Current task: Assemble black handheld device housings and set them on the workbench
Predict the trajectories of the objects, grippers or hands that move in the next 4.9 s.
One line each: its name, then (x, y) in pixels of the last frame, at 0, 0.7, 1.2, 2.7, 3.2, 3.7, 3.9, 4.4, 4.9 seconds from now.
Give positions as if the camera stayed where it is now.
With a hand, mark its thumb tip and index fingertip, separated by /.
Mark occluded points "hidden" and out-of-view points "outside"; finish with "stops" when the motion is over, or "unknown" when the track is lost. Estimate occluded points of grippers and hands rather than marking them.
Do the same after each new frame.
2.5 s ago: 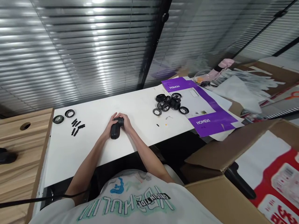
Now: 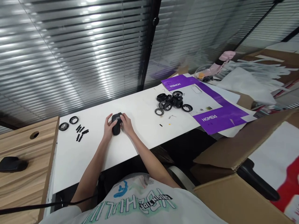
black handheld device housing: (116, 124) (113, 125) (114, 124) (120, 115) (185, 133) outside (267, 165) (269, 168) (267, 170)
left hand: (117, 120)/(112, 114) (113, 118)/(113, 117) (114, 119)/(113, 117) (109, 120)/(108, 113) (108, 119)/(112, 115) (112, 119)/(113, 117) (111, 119)/(112, 117) (111, 119)/(113, 117) (112, 123)/(112, 120)
right hand: (119, 115)/(119, 118) (117, 118)/(116, 114) (119, 117)/(117, 114) (117, 120)/(121, 111) unknown

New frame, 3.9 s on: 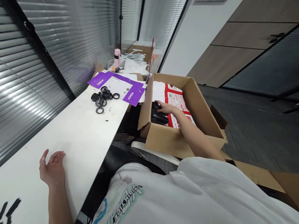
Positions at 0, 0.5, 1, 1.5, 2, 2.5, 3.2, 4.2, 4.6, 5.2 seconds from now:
black plastic ring collar: (103, 103) (103, 103) (103, 103) (103, 103) (102, 102) (65, 142) (63, 157) (67, 156) (67, 156) (65, 161)
left hand: (46, 155)/(48, 150) (46, 154)/(49, 150) (48, 159)/(47, 156) (71, 168)/(70, 164) (69, 168)/(69, 164) (65, 172)/(64, 167) (53, 186)/(53, 180) unknown
right hand: (155, 111)/(155, 104) (159, 116)/(158, 107) (156, 102)/(153, 94) (107, 105)/(105, 104) (101, 105)/(103, 106) (66, 146)/(69, 144) (62, 160)/(69, 159) (66, 157)/(70, 156) (69, 163)/(63, 152) (68, 167)/(58, 158)

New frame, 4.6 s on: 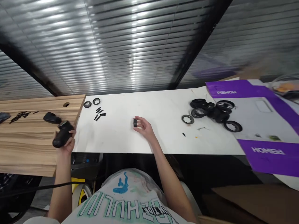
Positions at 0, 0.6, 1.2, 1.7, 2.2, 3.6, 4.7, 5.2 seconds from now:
black handheld device housing: (63, 135) (120, 131) (118, 133) (111, 134) (111, 133) (114, 137) (117, 140) (119, 144)
black plastic ring collar: (135, 123) (132, 124) (125, 126) (121, 128) (121, 128) (120, 129) (123, 132) (126, 132)
left hand: (55, 129)/(67, 126) (120, 122)/(129, 125) (119, 122)/(131, 125) (120, 129)/(130, 130) (120, 125)/(124, 128) (120, 128)/(116, 119) (122, 129)/(118, 119) (122, 128)/(119, 123)
right hand: (134, 128)/(135, 118) (131, 129)/(131, 118) (128, 128)/(125, 121) (124, 128)/(121, 125) (121, 130)/(120, 124) (121, 121)/(119, 128) (123, 123)/(121, 122) (123, 120)/(118, 126)

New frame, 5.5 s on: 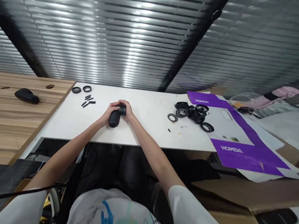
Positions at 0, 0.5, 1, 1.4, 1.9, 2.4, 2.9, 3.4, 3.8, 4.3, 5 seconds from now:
black handheld device housing: (115, 116) (120, 115) (121, 117) (120, 117) (119, 112) (121, 115) (122, 116) (121, 117) (120, 117) (125, 110) (126, 111)
black plastic ring collar: (123, 110) (129, 107) (130, 110) (128, 109) (128, 106) (130, 107) (129, 108) (129, 110) (128, 110) (134, 105) (134, 106)
left hand: (119, 107)/(118, 104) (124, 106)/(125, 98) (126, 106)/(127, 100) (125, 104)/(126, 100) (123, 100)/(122, 97) (126, 104)/(124, 98) (126, 106)/(123, 97) (125, 106)/(122, 96) (124, 105)/(120, 96) (127, 104)/(124, 99) (130, 107)/(126, 97)
right hand: (119, 98)/(118, 104) (128, 93)/(120, 99) (127, 98)/(121, 103) (125, 98)/(120, 102) (131, 92)/(122, 98) (129, 92)/(123, 98) (126, 95)/(122, 104) (127, 99)/(123, 106) (128, 101)/(122, 106) (135, 96)/(126, 101) (134, 93)/(126, 100)

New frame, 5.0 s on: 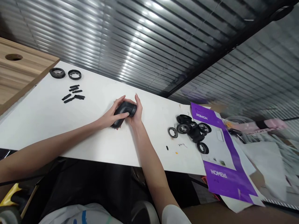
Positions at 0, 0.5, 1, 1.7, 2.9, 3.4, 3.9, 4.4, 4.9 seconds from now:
black handheld device housing: (121, 114) (120, 118) (116, 105) (118, 105) (124, 109) (119, 102) (116, 99) stops
black plastic ring collar: (133, 110) (131, 111) (127, 102) (128, 102) (119, 113) (115, 99) (111, 93) stops
dark translucent curved cover: hidden hidden hidden hidden (140, 108) (133, 96) (130, 95) (135, 103) (135, 103)
left hand: (129, 114)/(124, 95) (125, 109)/(125, 100) unknown
right hand: (136, 93)/(123, 100) (132, 102)/(125, 104) (133, 91)/(123, 101) (133, 92)/(127, 101) (154, 96)/(144, 105) (136, 96)/(139, 95) (132, 96)/(136, 92) stops

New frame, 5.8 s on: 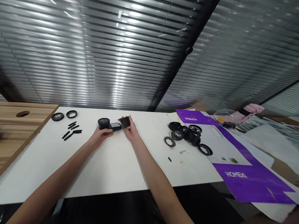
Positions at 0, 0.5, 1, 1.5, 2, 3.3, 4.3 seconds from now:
dark translucent curved cover: (124, 122) (126, 122) (127, 121) (127, 120) (127, 119) (119, 120) (118, 122)

